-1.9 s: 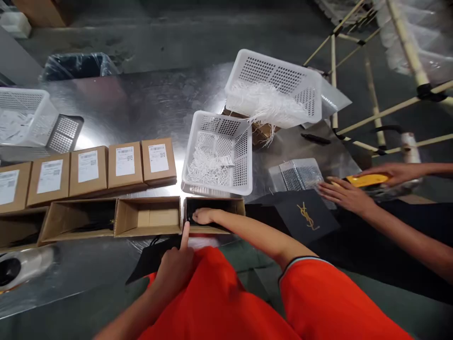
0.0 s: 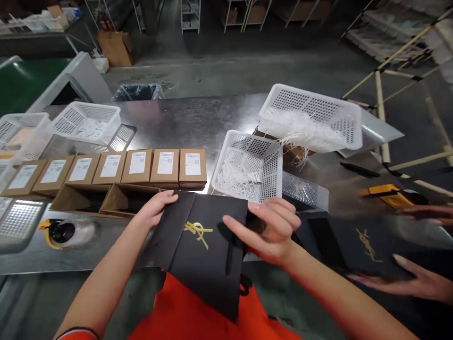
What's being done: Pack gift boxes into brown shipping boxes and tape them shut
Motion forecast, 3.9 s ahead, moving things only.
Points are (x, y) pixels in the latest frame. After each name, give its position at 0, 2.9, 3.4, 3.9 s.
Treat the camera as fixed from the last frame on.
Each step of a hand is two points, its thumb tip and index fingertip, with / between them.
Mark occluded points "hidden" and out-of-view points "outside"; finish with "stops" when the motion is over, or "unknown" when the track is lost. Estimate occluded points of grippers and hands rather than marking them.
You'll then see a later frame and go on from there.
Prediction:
black paper gift bag with gold logo: (200, 246) (181, 218) stops
bubble-wrapped black gift box: (304, 194) (304, 194) (295, 190) (299, 195)
open brown shipping box: (240, 224) (240, 224) (233, 228) (228, 231)
right hand: (233, 227)/(222, 230) (252, 183)/(245, 176) (303, 193)/(303, 177) (303, 197)/(301, 181)

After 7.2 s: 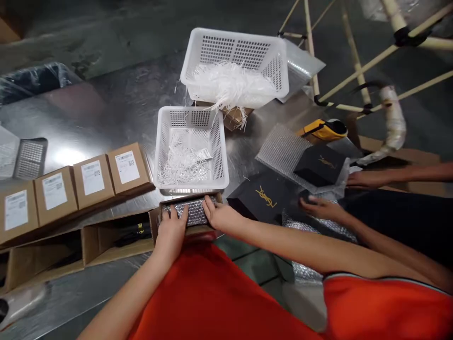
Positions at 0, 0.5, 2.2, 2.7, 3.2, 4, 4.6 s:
bubble-wrapped black gift box: (190, 213) (189, 208) (199, 237) (201, 235) (199, 230) (197, 236) (202, 232)
open brown shipping box: (190, 220) (189, 215) (202, 243) (202, 241) (201, 236) (202, 243) (203, 239)
left hand: (178, 223)/(185, 206) (174, 222)/(189, 206) (175, 238)/(174, 223) (193, 238)/(196, 233) (194, 233)/(197, 232) (173, 239)/(169, 222) (189, 233)/(179, 221)
right hand: (213, 213)/(203, 204) (204, 213)/(205, 213) (220, 229)/(222, 209) unknown

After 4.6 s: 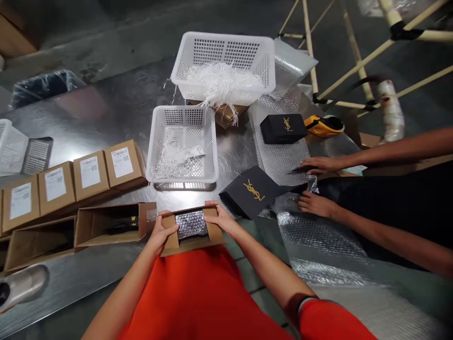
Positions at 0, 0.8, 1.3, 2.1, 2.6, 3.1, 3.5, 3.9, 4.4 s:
bubble-wrapped black gift box: (190, 225) (193, 228) (190, 228) (193, 224) (194, 225) (191, 227) (185, 228) (182, 231) (187, 224)
left hand: (177, 224)/(169, 214) (175, 218)/(170, 215) (177, 218)/(171, 214) (209, 231)/(224, 227) (214, 232)/(222, 228) (192, 236)/(201, 233) (165, 234)/(164, 219) (161, 237)/(163, 222) (159, 236)/(158, 223)
right hand: (204, 220)/(206, 206) (207, 231)/(206, 207) (203, 229)/(208, 205) (221, 226)/(220, 217) (220, 224)/(218, 215) (204, 224)/(207, 205) (206, 220)/(212, 205) (178, 243)/(173, 239) (168, 245)/(172, 245)

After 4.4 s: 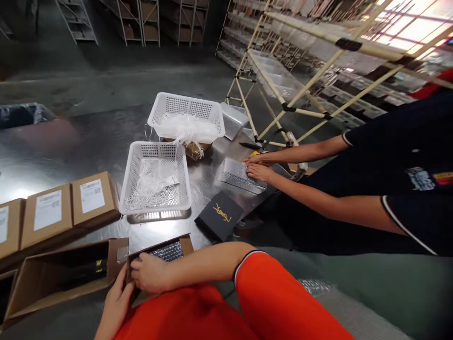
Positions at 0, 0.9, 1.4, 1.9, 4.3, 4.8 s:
bubble-wrapped black gift box: (161, 256) (165, 258) (165, 260) (166, 272) hidden (164, 259)
open brown shipping box: (161, 263) (166, 263) (168, 263) (170, 271) hidden (166, 266)
left hand: (130, 276)/(129, 261) (154, 267)/(141, 247) (150, 261)/(127, 241) (155, 283)/(152, 265) unknown
right hand: (140, 287)/(145, 286) (178, 255)/(180, 230) (180, 255)/(184, 228) (180, 263)/(186, 254) unknown

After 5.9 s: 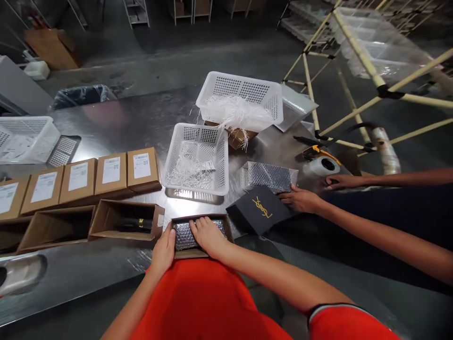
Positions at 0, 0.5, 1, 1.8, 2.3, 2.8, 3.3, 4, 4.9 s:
black paper gift bag with gold logo: hidden hidden hidden (215, 239) (221, 237) (132, 292) (146, 280) (147, 276) (133, 262)
bubble-wrapped black gift box: (197, 233) (191, 234) (218, 196) (285, 210) (259, 197) (210, 211) (201, 223) (198, 227) (197, 226)
open brown shipping box: (200, 237) (198, 224) (188, 225) (206, 232) stops
left hand: (172, 229)/(173, 221) (167, 222)/(172, 220) (172, 223)/(168, 213) (205, 243)/(213, 231) (190, 233)/(196, 235) (133, 265)/(148, 237) (168, 239)/(172, 241) (178, 240)/(175, 241) (137, 212)/(138, 207)
right hand: (199, 235)/(190, 222) (207, 244)/(201, 237) (249, 213)/(257, 193) (313, 230)/(303, 217) (282, 206)/(281, 199) (247, 242)/(261, 214) (221, 243)/(207, 216) (216, 249)/(200, 231) (199, 241)/(187, 231)

